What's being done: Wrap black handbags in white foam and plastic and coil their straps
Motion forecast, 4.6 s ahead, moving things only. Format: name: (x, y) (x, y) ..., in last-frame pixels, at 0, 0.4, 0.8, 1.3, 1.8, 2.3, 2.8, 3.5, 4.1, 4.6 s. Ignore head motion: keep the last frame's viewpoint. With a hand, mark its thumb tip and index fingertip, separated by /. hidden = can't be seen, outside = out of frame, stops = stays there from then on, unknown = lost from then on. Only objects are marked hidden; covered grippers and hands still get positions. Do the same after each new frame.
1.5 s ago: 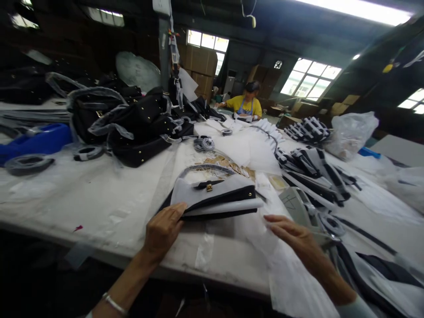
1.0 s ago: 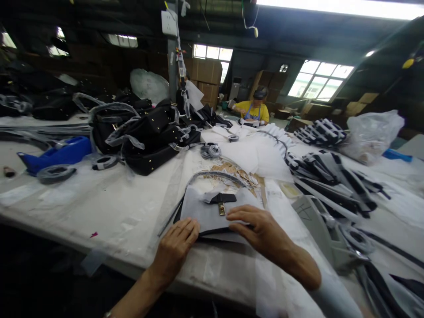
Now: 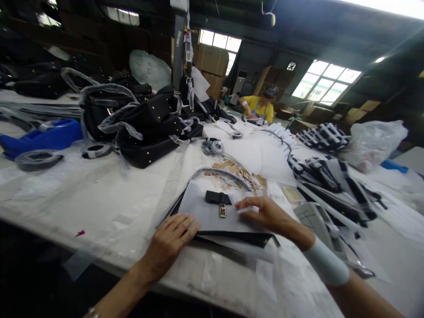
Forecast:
black handbag with gold clasp and white foam: (215, 215) (220, 216) (224, 215) (221, 215) (221, 215) (223, 218) (213, 216) stops
clear plastic strip: (211, 270) (211, 274) (243, 217) (239, 217) (237, 213) (237, 214) (221, 208) (234, 191) (249, 201) (242, 222)
left hand: (186, 233)/(200, 225) (210, 238)/(218, 223) (229, 239)/(239, 230) (233, 240)/(237, 235) (236, 244)/(242, 237) (234, 248)/(243, 239) (226, 243)/(235, 234) (231, 240)/(237, 231) (229, 242)/(239, 233) (229, 241)/(235, 232)
right hand: (241, 212)/(237, 211) (247, 235)/(236, 233) (273, 252)/(272, 250) (261, 250)/(267, 226) (257, 249)/(253, 240) (207, 283)/(209, 286) (256, 297)/(261, 308) (240, 191)/(236, 191) (260, 206)/(262, 210) (248, 257)/(246, 266)

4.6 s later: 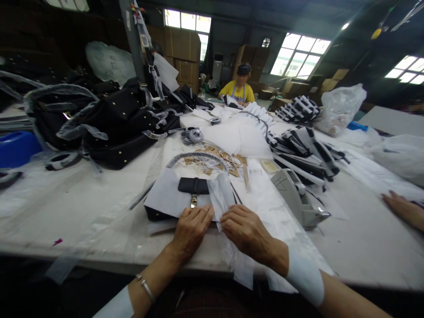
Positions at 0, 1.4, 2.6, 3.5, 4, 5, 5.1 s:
clear plastic strip: (220, 199) (219, 199) (222, 214) (219, 238) (218, 225) (217, 224) (217, 221)
left hand: (208, 217)/(214, 208) (211, 224)/(220, 213) (214, 226)/(225, 216) (215, 224)/(224, 216) (216, 223)/(221, 218) stops
right hand: (222, 225)/(223, 233) (210, 177)/(212, 174) (229, 264)/(227, 263) (221, 246)/(219, 249) (226, 224)/(221, 224) (224, 265)/(216, 269) (226, 247)/(218, 253)

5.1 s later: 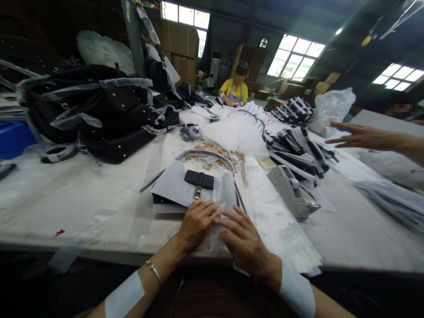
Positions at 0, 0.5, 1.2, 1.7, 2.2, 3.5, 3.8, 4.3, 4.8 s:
clear plastic strip: (218, 212) (220, 202) (222, 193) (222, 191) (223, 198) (220, 196) (221, 193) (225, 192) (225, 191)
left hand: (217, 215)/(222, 212) (221, 214)/(218, 217) (219, 204)/(218, 211) (225, 214)/(227, 213) (224, 218)/(226, 214) (219, 216)/(225, 215) stops
right hand: (228, 234)/(220, 240) (227, 211)/(225, 215) (219, 200)/(222, 200) (219, 200)/(223, 201) (222, 189)/(223, 193) (272, 151)/(274, 155) (341, 227)/(353, 244) (352, 300)/(367, 306) (310, 194)/(308, 201)

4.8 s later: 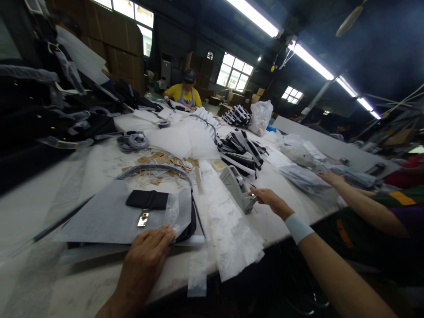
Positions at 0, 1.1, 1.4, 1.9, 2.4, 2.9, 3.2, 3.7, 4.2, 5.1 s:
black handbag with gold clasp and white foam: (136, 215) (139, 220) (139, 219) (138, 220) (141, 218) (136, 220) (137, 224) (140, 222) (141, 223) (143, 215)
clear plastic strip: (172, 210) (170, 214) (172, 222) (172, 216) (170, 213) (167, 209) (167, 208) (166, 206) (168, 208) (175, 208)
left hand: (167, 240)/(176, 233) (169, 240)/(177, 236) (169, 239)/(176, 236) (167, 240)/(175, 235) (169, 239)/(177, 233) (110, 246)/(118, 224) (113, 274)/(126, 248) (97, 283)/(112, 258) (91, 297)/(109, 264) (72, 272)/(104, 235)
right hand: (251, 190)/(252, 196) (218, 207)/(222, 212) (170, 222)/(171, 219) (175, 200)/(180, 189) (159, 212)/(159, 210) (151, 248)/(139, 226) (166, 232)/(152, 214) (132, 258)/(109, 252) (127, 261)/(108, 257) (122, 248)/(105, 237)

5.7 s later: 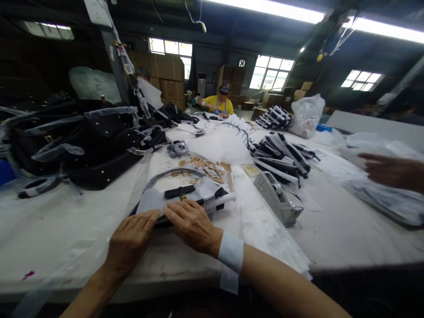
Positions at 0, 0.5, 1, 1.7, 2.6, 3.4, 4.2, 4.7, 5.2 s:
black handbag with gold clasp and white foam: (181, 200) (172, 199) (180, 201) (180, 215) (177, 217) (179, 215) (179, 216) (179, 215) (182, 213)
clear plastic strip: (207, 197) (194, 189) (207, 194) hidden hidden hidden hidden hidden hidden
clear plastic strip: (229, 279) (224, 279) (186, 287) hidden (171, 196) (159, 201) (168, 196) (163, 185) (151, 204)
left hand: (149, 223)/(159, 213) (140, 226)/(142, 213) (149, 227)/(156, 216) (158, 245)/(170, 234) (154, 247)/(167, 236) (158, 244)/(169, 233) (160, 244)/(169, 233) stops
right hand: (172, 223)/(166, 213) (215, 240)/(219, 219) (167, 263)/(169, 231) (175, 197)/(173, 199) (179, 197)/(178, 195) (166, 198)/(170, 204) (174, 193)/(180, 188) (169, 185)/(174, 183) (163, 205)/(165, 204)

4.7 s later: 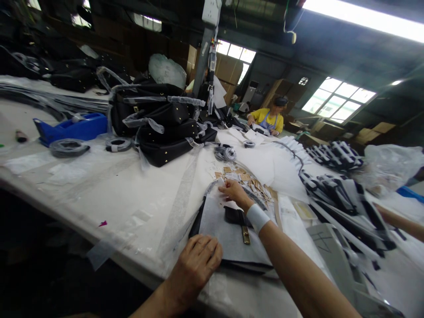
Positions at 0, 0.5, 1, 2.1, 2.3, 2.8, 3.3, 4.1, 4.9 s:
black handbag with gold clasp and white foam: (237, 234) (241, 234) (242, 234) (248, 239) stops
clear plastic strip: hidden hidden (278, 236) (279, 243) stops
clear plastic strip: (221, 190) (216, 208) (212, 223) (224, 248) (223, 250) (219, 312) (214, 294) (217, 284) (213, 288)
left hand: (215, 257)/(223, 248) (217, 258)/(225, 248) (218, 260)/(223, 252) (213, 259)/(224, 248) (214, 259)/(226, 249) (219, 258)/(232, 250) (217, 260)/(227, 250) (216, 259)/(226, 248) (217, 261)/(228, 251)
right hand: (218, 188)/(223, 189) (218, 212)/(220, 211) (218, 241)/(216, 243) (230, 279)/(228, 269) outside/(228, 300) outside (226, 259)/(223, 257) (234, 274)/(226, 276) (219, 235)/(211, 223)

